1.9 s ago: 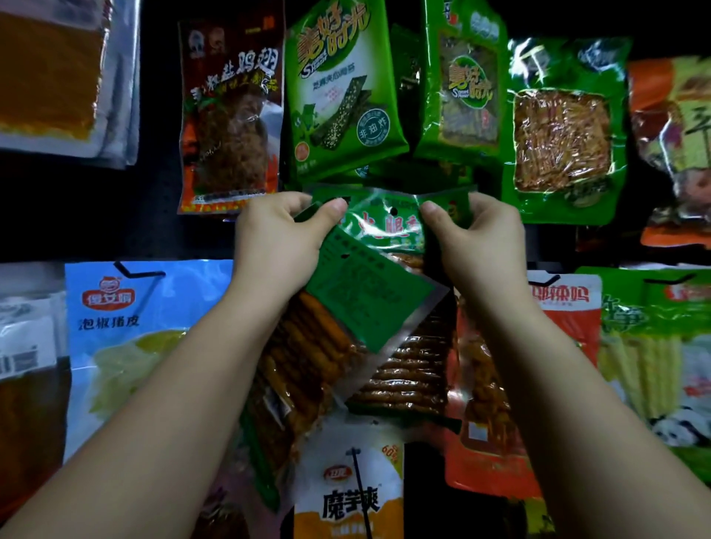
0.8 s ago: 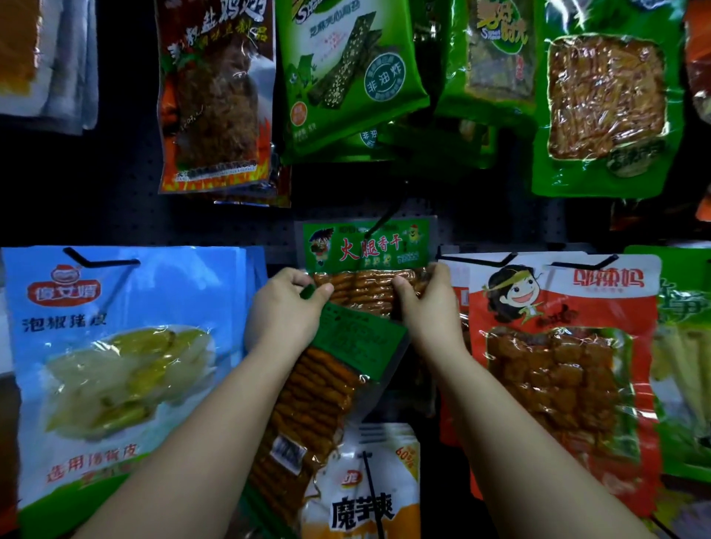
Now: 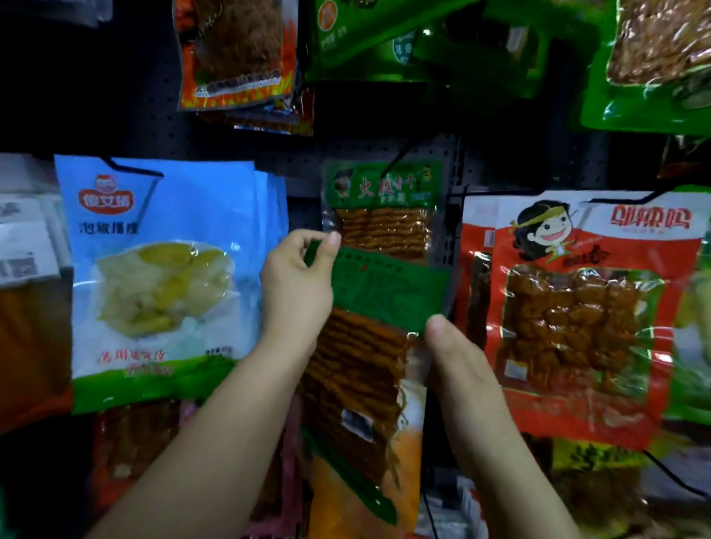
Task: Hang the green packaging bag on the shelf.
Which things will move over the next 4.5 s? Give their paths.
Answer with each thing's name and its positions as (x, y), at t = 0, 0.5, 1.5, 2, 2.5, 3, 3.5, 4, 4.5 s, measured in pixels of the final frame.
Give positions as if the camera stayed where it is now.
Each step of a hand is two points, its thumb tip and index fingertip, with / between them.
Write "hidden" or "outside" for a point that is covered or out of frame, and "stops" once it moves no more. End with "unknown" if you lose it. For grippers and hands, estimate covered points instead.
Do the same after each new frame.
green packet of dried tofu strips: (361, 372) (443, 355) (419, 330) (429, 249) (425, 232) (402, 241) (377, 238) stops
left hand: (332, 227)/(336, 243) (478, 418)/(428, 293) (359, 205)/(352, 193) (405, 79)/(395, 65) (412, 59)/(398, 54) (366, 177)/(347, 166) (350, 186)/(338, 186) (348, 194)/(332, 200) (343, 260)/(328, 258)
right hand: (425, 309)/(391, 342) (461, 286)/(439, 321) (441, 310)/(441, 277) (507, 122)/(548, 100) (494, 95)/(539, 42) (459, 178)/(506, 105) (423, 198)/(436, 185) (410, 203)/(433, 201) (402, 284)/(437, 250)

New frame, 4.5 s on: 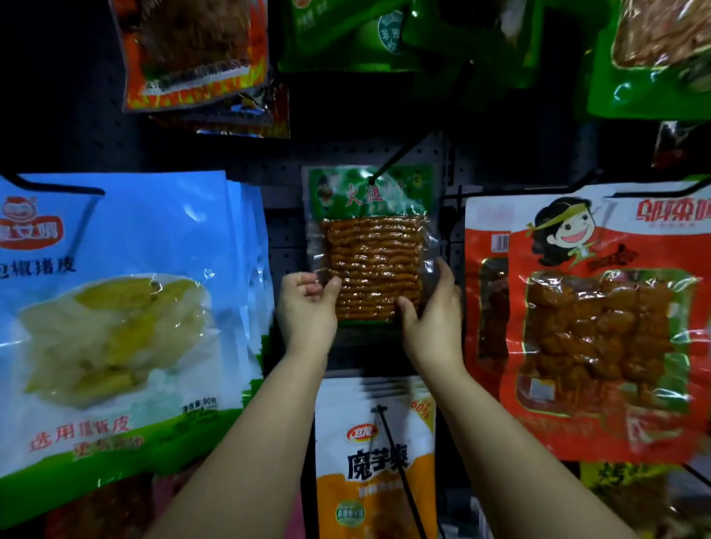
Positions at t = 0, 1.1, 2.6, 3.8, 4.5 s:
green packet of dried tofu strips: hidden hidden outside outside (382, 351)
green packet of dried tofu strips: hidden outside outside outside (501, 508)
left hand: (334, 277)/(316, 275) outside outside outside (360, 341)/(354, 330)
right hand: (402, 298)/(436, 258) outside outside outside (515, 372)/(489, 353)

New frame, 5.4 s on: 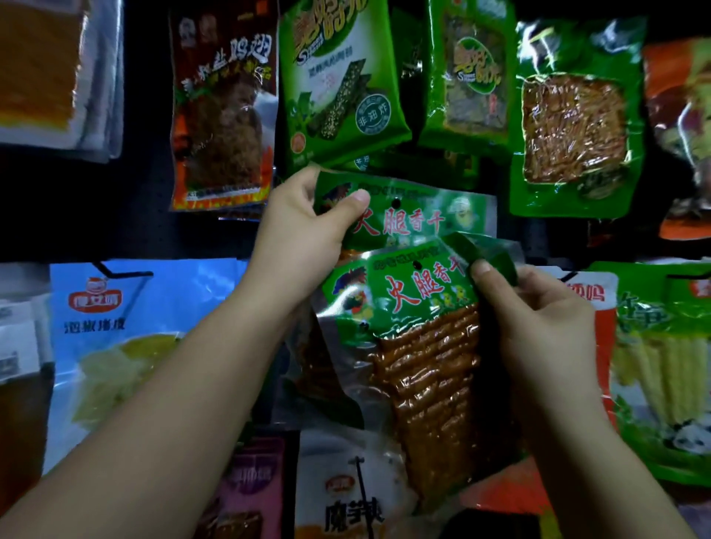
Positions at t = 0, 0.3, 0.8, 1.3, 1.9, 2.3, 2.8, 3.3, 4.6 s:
green packet of dried tofu strips: (372, 244) (371, 243) (361, 267) (355, 277) (356, 285) (349, 256) hidden hidden hidden
green packet of dried tofu strips: (428, 372) (422, 373) (403, 387) (381, 374) (381, 388) (380, 369) (381, 340) (375, 315) (355, 318)
left hand: (366, 189)/(365, 184) (377, 205)/(369, 201) (345, 244)/(338, 240) (331, 260)/(321, 260) (327, 269)/(295, 256) (350, 277)/(342, 278) (356, 223)/(356, 222) (360, 190)/(357, 192) (331, 288)/(314, 286)
right hand: (477, 263)/(472, 289) (460, 265)/(452, 281) (439, 286)/(432, 307) (414, 293)/(414, 308) (410, 311)/(407, 325) (433, 295)/(423, 308) (467, 214)/(438, 247) (453, 190)/(432, 204) (391, 281)/(396, 291)

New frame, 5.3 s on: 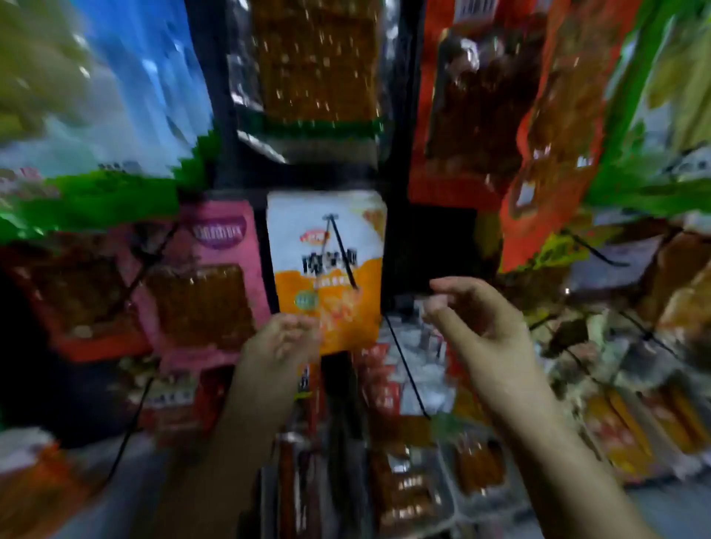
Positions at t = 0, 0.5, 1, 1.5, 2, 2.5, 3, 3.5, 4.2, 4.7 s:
green packet of dried tofu strips: hidden outside outside outside outside (555, 494) (385, 195) outside outside outside
left hand: (320, 333)/(319, 329) outside outside outside outside (437, 432)/(451, 421) (294, 48)/(280, 12) outside outside outside
right hand: (423, 302)/(424, 295) outside outside outside outside (569, 487)/(512, 467) (416, 299)/(409, 249) (396, 113)/(377, 94) outside outside

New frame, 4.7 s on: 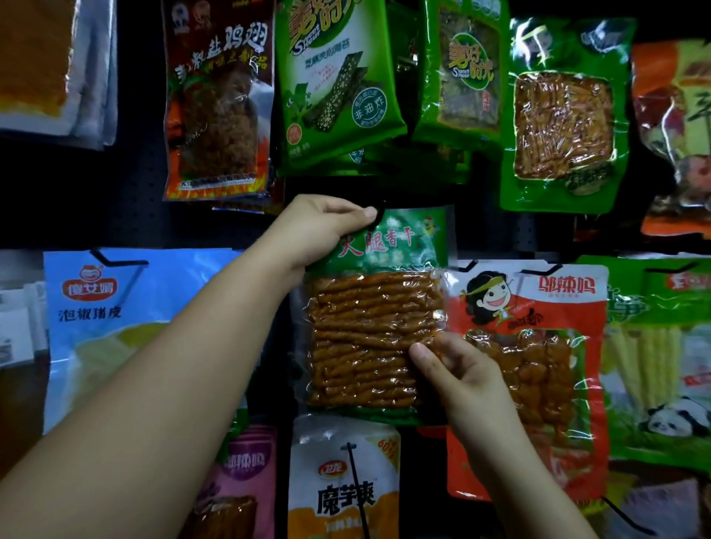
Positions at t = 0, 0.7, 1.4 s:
green packet of dried tofu strips: (375, 317) (351, 308) (345, 309)
left hand: (379, 215)/(377, 218) (323, 274)/(302, 262) (325, 347)/(294, 304)
right hand: (414, 351)/(402, 339) (387, 327)/(395, 339) (378, 370)/(394, 340)

